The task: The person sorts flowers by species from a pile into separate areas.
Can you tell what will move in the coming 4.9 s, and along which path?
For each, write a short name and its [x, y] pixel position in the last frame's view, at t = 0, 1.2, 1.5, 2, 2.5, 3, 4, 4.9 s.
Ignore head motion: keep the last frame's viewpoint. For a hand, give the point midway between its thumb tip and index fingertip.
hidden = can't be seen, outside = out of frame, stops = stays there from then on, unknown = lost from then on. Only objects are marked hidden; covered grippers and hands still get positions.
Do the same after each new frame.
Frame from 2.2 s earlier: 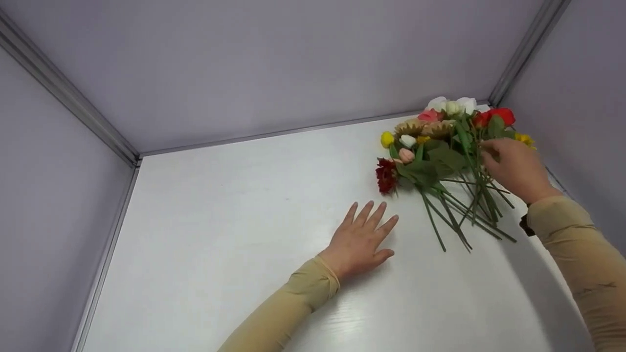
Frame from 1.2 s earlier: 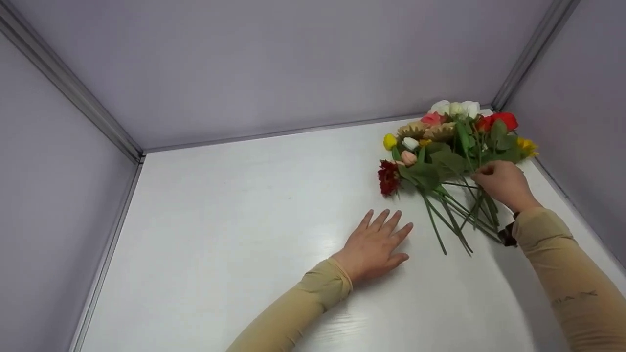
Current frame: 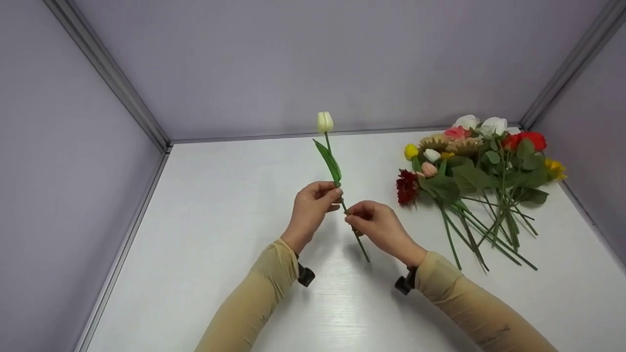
cream tulip: [338, 186] [238, 187] [200, 192] [202, 200] [200, 204] [195, 197] stops
left hand: [340, 186] [240, 191] [202, 195] [201, 203] [197, 215] [191, 208] [376, 227] unknown
right hand: [347, 217] [322, 235] [313, 238] [303, 242] [305, 247] [316, 240] [485, 167] [501, 187]

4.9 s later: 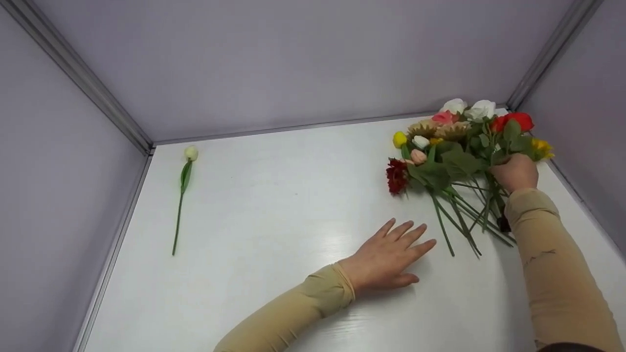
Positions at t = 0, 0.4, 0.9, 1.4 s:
white rose: [491, 152] [493, 152] [506, 148] [517, 140]
right hand: [491, 170] [503, 172] [516, 159] [528, 147]

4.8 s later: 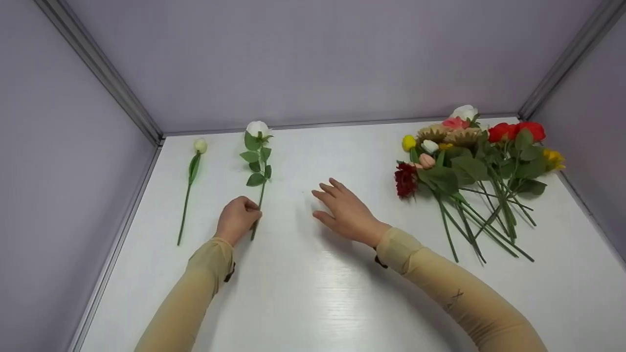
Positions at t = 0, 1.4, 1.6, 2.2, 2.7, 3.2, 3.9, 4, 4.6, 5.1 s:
dark red flower: [452, 188] [452, 188] [452, 188] [452, 188] [452, 186] [441, 181] [381, 178] [377, 177] [360, 175] [358, 176]
left hand: [260, 209] [367, 231] [390, 245] [425, 273] unknown
right hand: [315, 201] [450, 175] [464, 184] [469, 192] [468, 191] [451, 187] [382, 188] [376, 185] [359, 184] [356, 182]

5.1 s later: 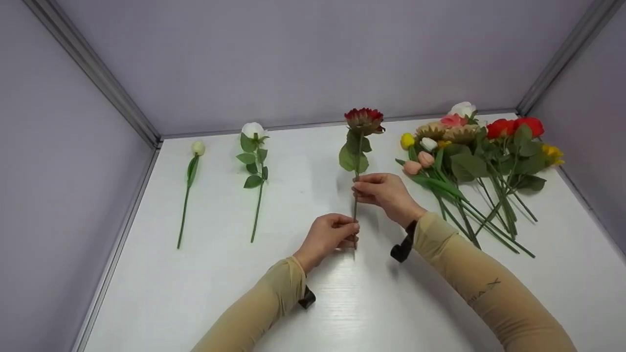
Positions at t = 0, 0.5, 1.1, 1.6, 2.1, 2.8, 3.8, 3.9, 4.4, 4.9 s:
dark red flower: [357, 175] [345, 168] [329, 170] stops
pink rose: [485, 160] [485, 160] [485, 160] [485, 160] [485, 160] [485, 160] [505, 151] [507, 151] [509, 144] [433, 156]
left hand: [358, 223] [342, 206] [331, 201] [341, 194] [406, 232] [439, 277] unknown
right hand: [355, 181] [351, 175] [358, 179] [380, 172] [471, 154] [514, 190] [536, 183] [540, 182] [535, 178] [445, 184]

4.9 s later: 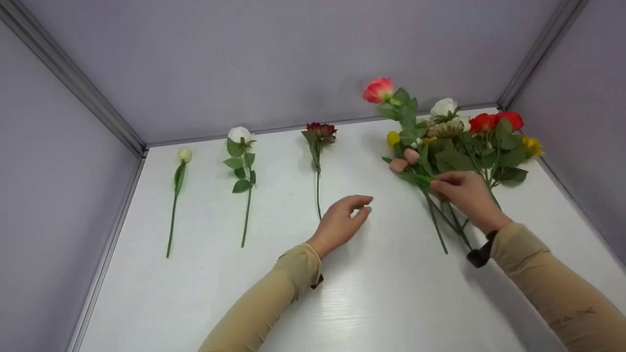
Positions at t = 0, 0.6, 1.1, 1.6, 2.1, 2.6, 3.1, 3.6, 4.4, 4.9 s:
pink rose: [417, 153] [325, 168] [315, 170] [274, 169] [245, 179] [248, 182] stops
left hand: [373, 202] [328, 175] [320, 180] [276, 179] [244, 188] [247, 191] [253, 175] [329, 189] [423, 260] [437, 267]
right hand: [430, 180] [335, 210] [321, 213] [311, 209] [297, 199] [297, 205] [321, 190] [414, 153] [489, 167] [486, 171]

